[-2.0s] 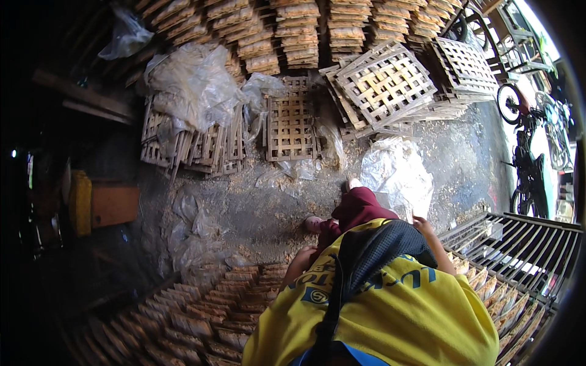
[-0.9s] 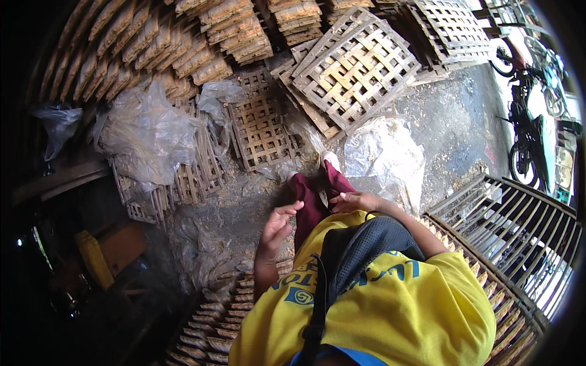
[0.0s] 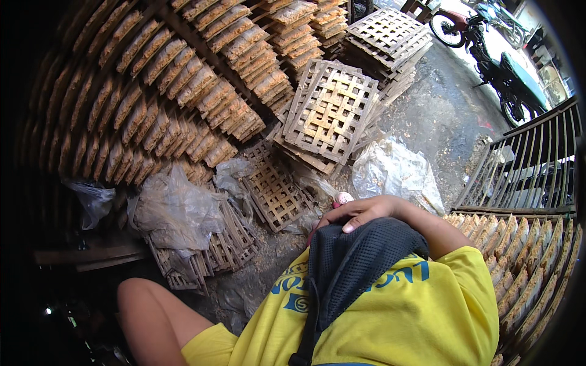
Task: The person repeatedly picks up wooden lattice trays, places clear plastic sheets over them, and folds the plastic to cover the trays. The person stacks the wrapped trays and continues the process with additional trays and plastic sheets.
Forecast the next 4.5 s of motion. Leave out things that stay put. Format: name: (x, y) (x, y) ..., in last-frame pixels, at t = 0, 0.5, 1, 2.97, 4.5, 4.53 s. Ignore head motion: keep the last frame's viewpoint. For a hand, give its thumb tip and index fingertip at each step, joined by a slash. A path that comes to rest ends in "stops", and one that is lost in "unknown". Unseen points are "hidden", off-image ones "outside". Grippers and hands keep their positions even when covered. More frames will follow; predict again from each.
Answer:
gray-framed wooden lattice tray: (336, 110) (336, 110) (336, 110) (329, 129) (322, 114) (322, 114)
left hand: outside outside (305, 188)/(320, 179) (272, 169)/(274, 168) (353, 248)/(349, 244) (354, 249)/(350, 245)
right hand: (343, 232)/(320, 234) (375, 199)/(351, 208) (387, 227)/(384, 231) (391, 109)/(388, 114) (373, 166)/(373, 164) (377, 166)/(377, 163)

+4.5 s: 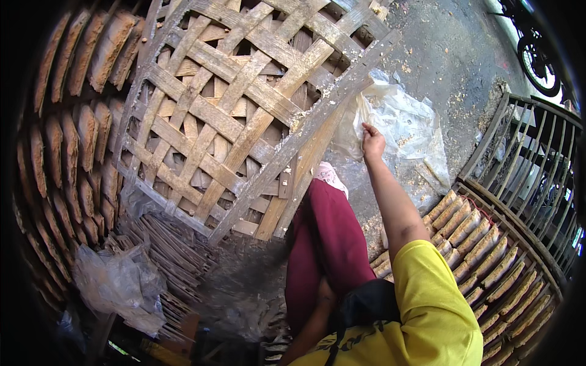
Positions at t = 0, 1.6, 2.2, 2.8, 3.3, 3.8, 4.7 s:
clear plastic sheet: (392, 121) (441, 219) (259, 53) (239, 77) (274, 62) (291, 80) (288, 80)
left hand: (333, 281)/(328, 272) (345, 270)/(345, 239) (244, 241)/(253, 225) (176, 169)/(158, 177) (189, 183)/(178, 176) (224, 215)/(198, 224) (305, 162)/(288, 100)
right hand: (365, 132)/(363, 125) (495, 250)/(518, 206) (135, 164)/(125, 104) (360, 11)/outside (426, 11)/(423, 14) (417, 59)/(424, 66) (385, 119)/(385, 115)

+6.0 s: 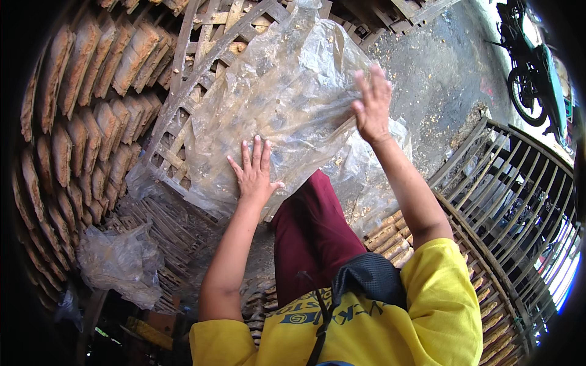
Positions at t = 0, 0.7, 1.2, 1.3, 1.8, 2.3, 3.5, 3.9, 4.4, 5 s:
clear plastic sheet: (279, 110) (278, 109) (285, 108) (287, 108) (290, 109) (279, 111) (273, 120) (253, 135) (251, 140) (246, 145)
right hand: (370, 90)/(380, 68) (387, 89)/(397, 76) (394, 111)/(401, 105) (392, 113)/(400, 102) (370, 100)/(374, 86) (359, 44)/(376, 30) (352, 23)/(366, 9) (275, 89)/(272, 56) (302, 26)/(304, 2) (220, 123)/(206, 109)

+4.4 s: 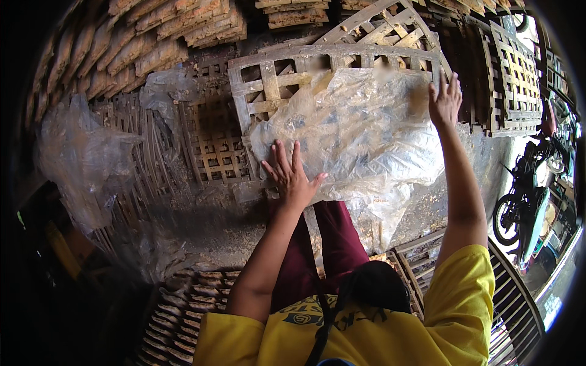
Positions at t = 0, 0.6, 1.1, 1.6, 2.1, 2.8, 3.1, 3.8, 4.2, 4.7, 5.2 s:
gray-framed wooden lattice tray: (337, 114) (337, 114) (337, 114) (337, 114) (337, 114) (337, 114) (337, 114) (337, 114) (337, 108) (345, 90) (349, 102)
clear plastic sheet: (346, 130) (350, 132) (351, 122) (340, 129) (343, 131) (330, 132) (333, 109) (344, 88) (344, 101) (335, 93) (330, 108)
left hand: (321, 173)/(293, 140) (283, 92)/(275, 91) (274, 85)/(270, 90) (265, 76)/(268, 81) (264, 74)/(266, 79) (226, 98)/(234, 92) (204, 69)/(207, 66) (225, 153)/(226, 146) (244, 166)/(248, 161) (277, 157)/(252, 153) (278, 189)/(255, 170)
right hand: (435, 84)/(446, 71) (342, 98)/(341, 77) (270, 188)/(258, 161) (271, 207)/(263, 184) (281, 246)/(267, 228) (423, 114)/(427, 93) (450, 93)/(452, 89) (456, 149)/(458, 146) (425, 160)/(425, 157) (432, 143)/(425, 149) (454, 138)/(452, 136)

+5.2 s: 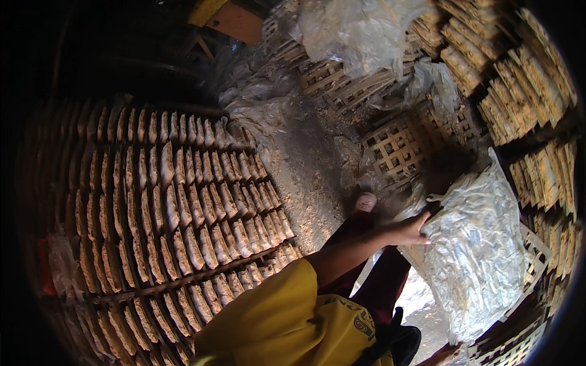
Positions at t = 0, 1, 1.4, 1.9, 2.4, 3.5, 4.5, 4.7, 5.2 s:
gray-framed wooden lattice tray: (472, 252) (280, 120) (215, 113) (184, 96) (189, 79) (226, 26) (291, 23) (296, 27) (297, 21)
clear plastic sheet: (476, 249) (255, 116) (198, 111) (171, 90) (179, 72) (223, 22) (288, 22) (294, 26) (296, 21)
left hand: (428, 243)/(428, 214) (207, 182)/(218, 169) (202, 183)/(199, 177) (171, 166)/(183, 158) (179, 128)/(187, 127) (221, 49)/(223, 48) (279, 48)/(283, 49) (285, 52)/(287, 56) (294, 50)/(293, 51)
right hand: (466, 339)/(465, 337) (423, 149)/(416, 130) (248, 81)/(248, 82) (211, 72)/(215, 69) (211, 62)/(213, 61) (261, 19)/(268, 23) (259, 67)/(259, 74) stops

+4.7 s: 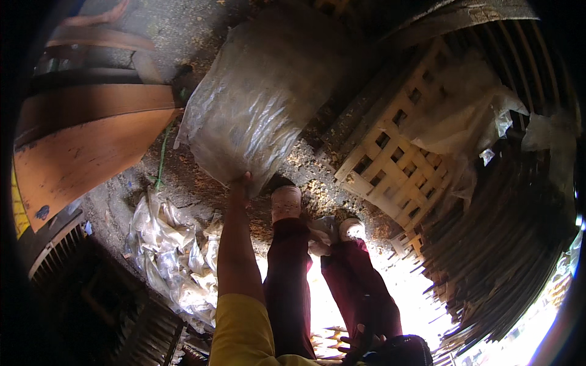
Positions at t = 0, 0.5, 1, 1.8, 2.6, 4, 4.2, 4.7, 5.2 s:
gray-framed wooden lattice tray: (261, 99) (279, 92) (270, 97) stops
clear plastic sheet: (258, 101) (276, 95) (267, 101) stops
crumpled clear plastic sheet: (453, 110) (453, 110) (453, 110) (453, 110) (448, 117) (319, 197) (340, 222) stops
tan wooden lattice tray: (412, 142) (412, 142) (412, 142) (412, 142) (412, 142) (414, 142) (416, 139) (458, 157) (468, 165)
left hand: (249, 173)/(247, 171) (283, 174)/(276, 170) (271, 296)/(266, 297) (272, 353)/(267, 348) (355, 168)/(363, 165) (361, 141)/(357, 123) (362, 144)/(350, 121) (436, 236)/(448, 189) (437, 283)/(469, 252)
right hand: (356, 329)/(347, 326) (355, 331)/(345, 325) (373, 318)/(374, 317) (352, 350)/(346, 346) (450, 127)/(470, 129) (334, 219)/(332, 202) (361, 215)/(367, 191) (471, 192)/(461, 176) (503, 267)/(500, 249)

